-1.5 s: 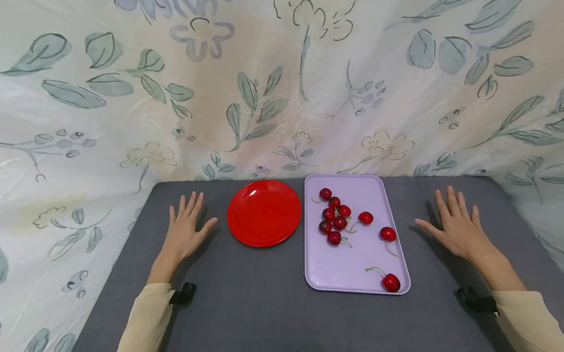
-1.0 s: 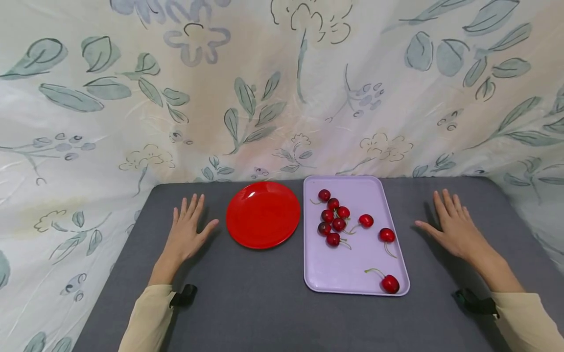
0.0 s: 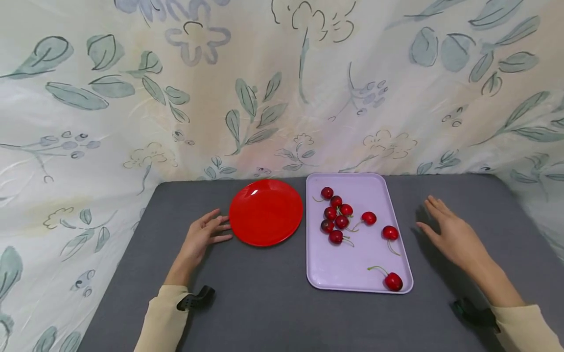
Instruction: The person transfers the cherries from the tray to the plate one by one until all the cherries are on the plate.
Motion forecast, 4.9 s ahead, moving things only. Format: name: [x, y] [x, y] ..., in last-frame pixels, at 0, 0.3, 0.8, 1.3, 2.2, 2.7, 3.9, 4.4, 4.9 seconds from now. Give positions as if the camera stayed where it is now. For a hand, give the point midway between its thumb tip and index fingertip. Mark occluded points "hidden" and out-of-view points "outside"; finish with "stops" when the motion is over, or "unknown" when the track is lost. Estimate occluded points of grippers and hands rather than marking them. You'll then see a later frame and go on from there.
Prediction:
red cherry with stem: [390, 233] [390, 233] [390, 233] [390, 233] [387, 231] [384, 223] [325, 193] [304, 183] [287, 187]
left hand: [222, 213] [229, 219] stops
right hand: [426, 214] [424, 220] [411, 231] [394, 244] [392, 248] [397, 237] [339, 205] [318, 194] [299, 197]

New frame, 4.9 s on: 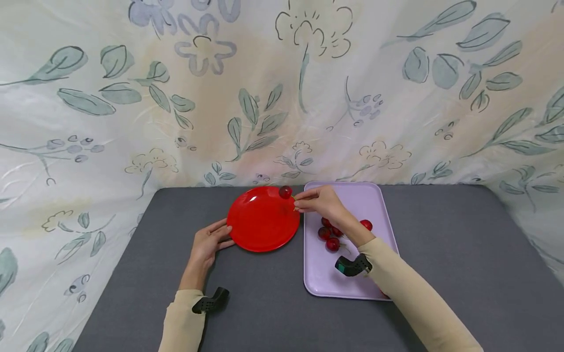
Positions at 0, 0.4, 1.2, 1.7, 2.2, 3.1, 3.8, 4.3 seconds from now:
red cherry with stem: [285, 192] [272, 193] [258, 195] stops
right hand: [297, 201] [283, 201] [266, 201] [262, 204] [263, 204] [272, 202] [308, 212] [342, 228]

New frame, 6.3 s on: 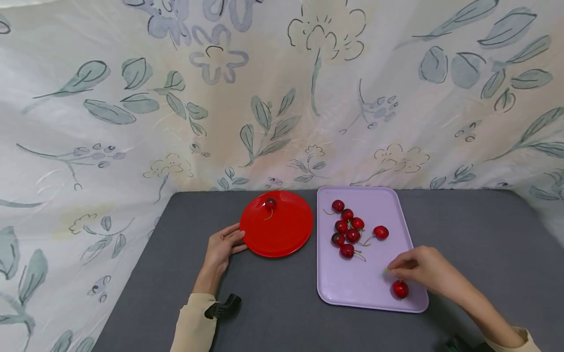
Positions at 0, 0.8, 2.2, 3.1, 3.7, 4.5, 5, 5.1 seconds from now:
red cherry with stem: [400, 289] [379, 275] [319, 244] [283, 222] [280, 210] stops
right hand: [392, 276] [381, 260] [332, 228] [299, 208] [295, 199] stops

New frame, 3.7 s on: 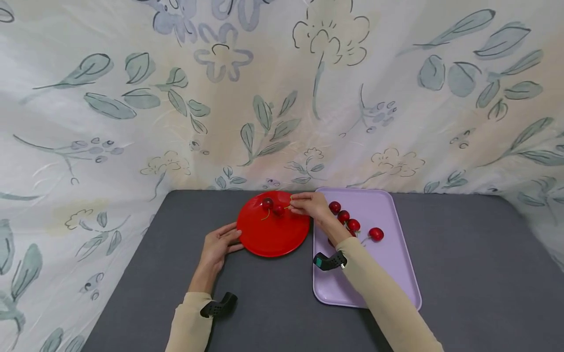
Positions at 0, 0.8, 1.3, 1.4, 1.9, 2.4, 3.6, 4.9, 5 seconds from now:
right hand: [293, 199] [288, 200] [289, 200] [290, 199] [304, 194] [321, 205] [359, 251] stops

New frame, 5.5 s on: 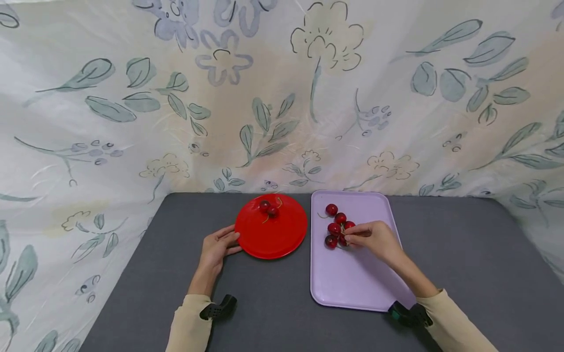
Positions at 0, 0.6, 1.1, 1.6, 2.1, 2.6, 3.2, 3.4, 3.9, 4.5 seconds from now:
red cherry with stem: [334, 229] [318, 211] [303, 204] [289, 202] [278, 201] stops
right hand: [347, 237] [331, 220] [315, 211] [299, 207] [286, 206] [284, 208] [286, 207] [291, 204] [319, 200] [348, 215]

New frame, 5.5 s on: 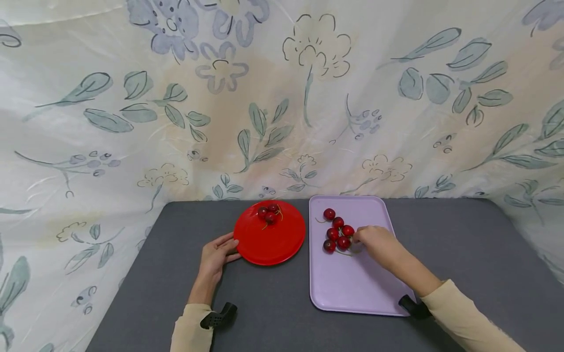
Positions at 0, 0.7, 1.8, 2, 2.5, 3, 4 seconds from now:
red cherry with stem: hidden hidden [339, 258] [327, 249] [306, 232] [290, 225] [279, 220]
right hand: [362, 244] [367, 243] [336, 239] [330, 232] [317, 219] [303, 214] [291, 208]

